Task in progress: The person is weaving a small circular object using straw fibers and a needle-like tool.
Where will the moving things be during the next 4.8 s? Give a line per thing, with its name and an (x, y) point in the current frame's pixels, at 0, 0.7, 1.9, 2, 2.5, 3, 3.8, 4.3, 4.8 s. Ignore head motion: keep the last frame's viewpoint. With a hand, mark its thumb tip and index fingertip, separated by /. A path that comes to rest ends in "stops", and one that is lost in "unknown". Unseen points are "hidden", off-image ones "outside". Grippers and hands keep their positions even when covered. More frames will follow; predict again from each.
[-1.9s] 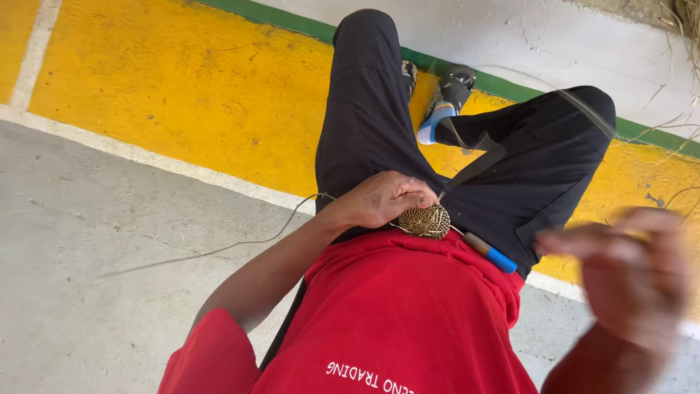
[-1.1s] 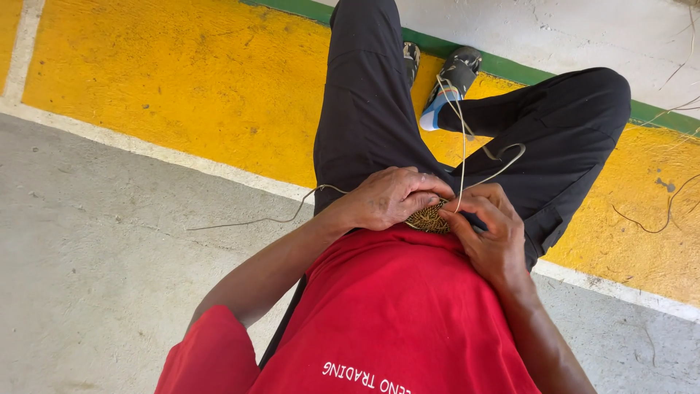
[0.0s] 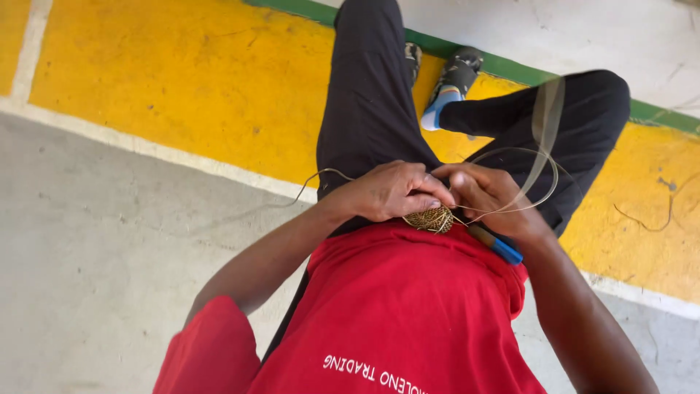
small round woven straw disc: (430, 217) (429, 216) (426, 220) (426, 221) (428, 221) (430, 224) (428, 224) (425, 222) (410, 216)
long straw weaving strand: (544, 162) (533, 149) (539, 158) (536, 165) (532, 164) (471, 218) (465, 141) (473, 116) (528, 109)
left hand: (438, 206)/(453, 205) (432, 206)/(447, 201) (431, 209)/(446, 205) (432, 210)/(445, 206) (436, 210)/(442, 207) (437, 215)/(450, 212) (435, 216)/(447, 214) (434, 206)/(435, 192) (422, 202)/(421, 191)
right hand: (449, 188)/(438, 196) (464, 162)/(452, 180) (469, 205)/(467, 193) (449, 207)/(453, 199) (457, 190)/(476, 210) (460, 166)/(466, 181) (488, 71)/(500, 101) (502, 91)/(520, 62) (457, 158)/(450, 159)

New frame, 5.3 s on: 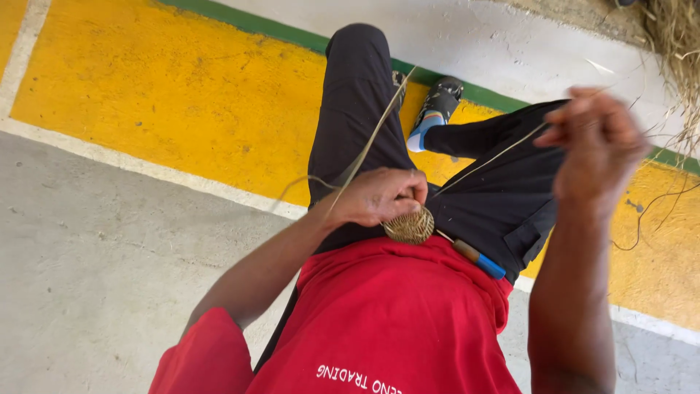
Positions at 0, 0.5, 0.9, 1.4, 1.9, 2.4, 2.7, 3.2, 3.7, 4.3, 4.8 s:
small round woven straw disc: (409, 224) (394, 221) (395, 219) (396, 220) (402, 217) (401, 219) (403, 221) (404, 220) (406, 223) stops
long straw weaving strand: (503, 153) (502, 145) (501, 127) (466, 166) (493, 145) (515, 152) (519, 162) (488, 154) (489, 149) (494, 155) (494, 157)
left hand: (414, 208)/(414, 201) (412, 197)/(406, 199) (406, 181)/(405, 204) (414, 184)/(414, 201) (416, 173)/(413, 191) (403, 215)/(400, 198) (405, 218)/(402, 203) (408, 216)/(400, 204) (409, 220)/(402, 205) (410, 222)/(405, 207) (411, 221)/(408, 205)
right hand: (587, 89)/(575, 95) (563, 135)/(558, 121) (449, 187)/(450, 173) (474, 216)/(463, 221) (562, 232)/(551, 225) (454, 201)/(460, 199) (443, 205)/(455, 198) (423, 215)/(429, 210) (419, 217)/(429, 212) (421, 219)/(430, 214) (427, 219)/(435, 215)

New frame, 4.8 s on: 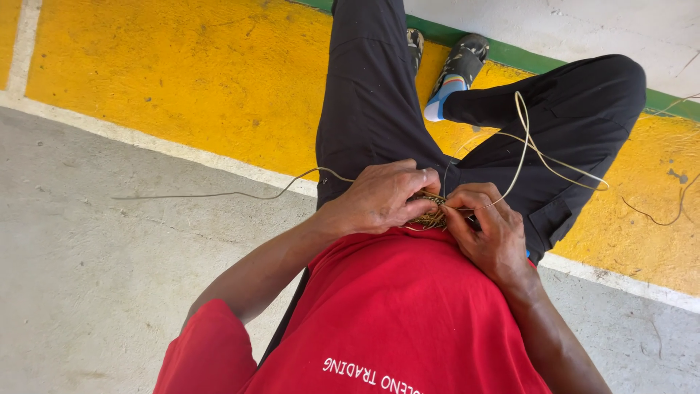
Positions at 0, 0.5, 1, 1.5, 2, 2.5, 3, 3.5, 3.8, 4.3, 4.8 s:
small round woven straw disc: (429, 210) (424, 197) (430, 203) (431, 204) (434, 206) (434, 204) (437, 206) stops
blue-handled awl: (503, 240) (483, 242) (473, 235) (465, 226) (474, 236) (479, 236) (468, 226) (472, 235) (481, 240) (469, 235) (478, 235)
long straw weaving strand: (527, 138) (501, 129) (508, 129) (526, 140) (511, 136) (532, 144) (541, 130) (517, 140) (530, 150) (503, 139) (523, 145)
left hand: (432, 208)/(429, 191) (429, 194)/(420, 183) (435, 203)/(425, 189) (436, 206)/(427, 191) (440, 212)/(428, 196) stops
right hand: (449, 205)/(458, 202) (485, 255)/(485, 244) (464, 238)/(472, 230) (465, 231)/(467, 228) (462, 242)/(472, 233) (465, 238)/(473, 229) (473, 230)/(473, 227) (462, 239)/(469, 233) (469, 245)/(478, 235) (456, 243)/(465, 237) (468, 243)/(476, 234)

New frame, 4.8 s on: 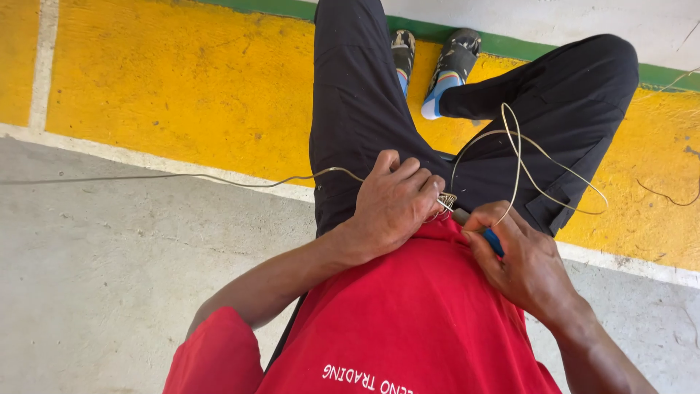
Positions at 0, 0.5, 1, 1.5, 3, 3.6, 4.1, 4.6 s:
small round woven straw disc: (441, 204) (444, 209) (424, 197) (420, 205) (411, 207) (410, 211) (424, 214) (430, 214)
blue-handled awl: (478, 230) (472, 236) (502, 229) hidden (503, 230) stops
long straw weaving strand: (516, 135) (500, 136) (537, 141) (525, 137) (526, 207) (524, 205) (567, 214) (542, 245)
left hand: (442, 208)/(436, 185) (441, 206)/(439, 192) (427, 198)/(420, 179) (415, 207)/(415, 186) (405, 220)/(376, 202) (400, 201)/(398, 201) (424, 204)/(423, 199) (435, 206)/(433, 202)
right hand: (470, 239)/(476, 230) (466, 247)/(471, 237) (488, 240)/(495, 231) (450, 200)/(458, 193) (429, 230)/(436, 223) (433, 228)/(428, 216) (446, 197)/(435, 199) (463, 177)/(459, 175)

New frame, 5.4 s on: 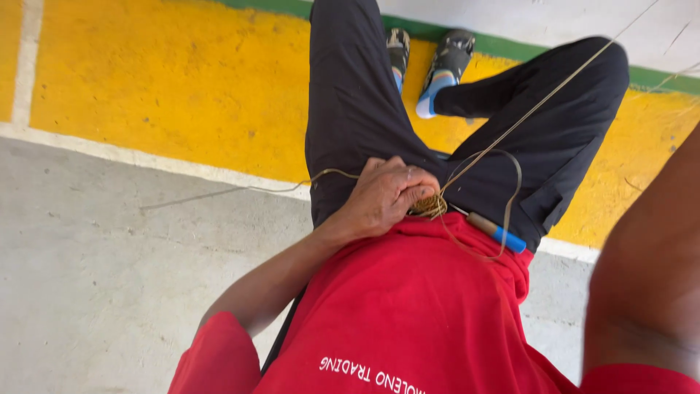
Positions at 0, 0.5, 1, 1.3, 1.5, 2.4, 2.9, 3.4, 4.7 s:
long straw weaving strand: (526, 175) (522, 128) (528, 136) (513, 175) (512, 183) (507, 142) (469, 191) (470, 174) (488, 136)

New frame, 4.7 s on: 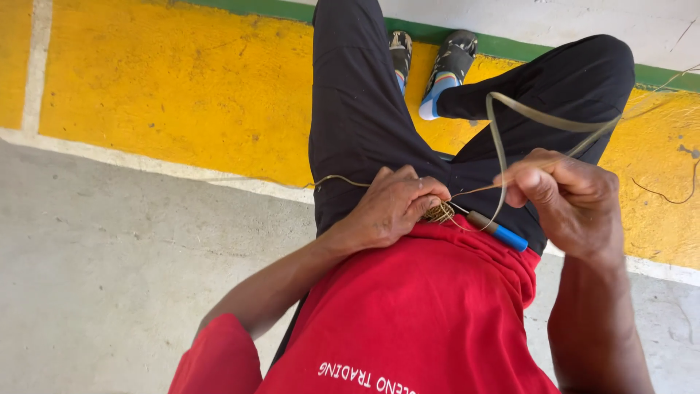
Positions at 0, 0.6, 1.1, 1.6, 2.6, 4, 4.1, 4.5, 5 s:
long straw weaving strand: (498, 137) (538, 272) (531, 246) (530, 215) (529, 145) (510, 302) (564, 229) (506, 155) (512, 148)
left hand: (438, 201)/(447, 199) (439, 200)/(434, 196) (438, 197)/(439, 199) (437, 199)/(437, 199) (438, 188)/(449, 184) (442, 197)/(444, 199) (444, 199)/(444, 202) (438, 192)/(442, 192) (441, 195)/(444, 195)
right hand: (528, 161)/(516, 178) (451, 198)/(444, 199) (456, 172)/(450, 183) unknown

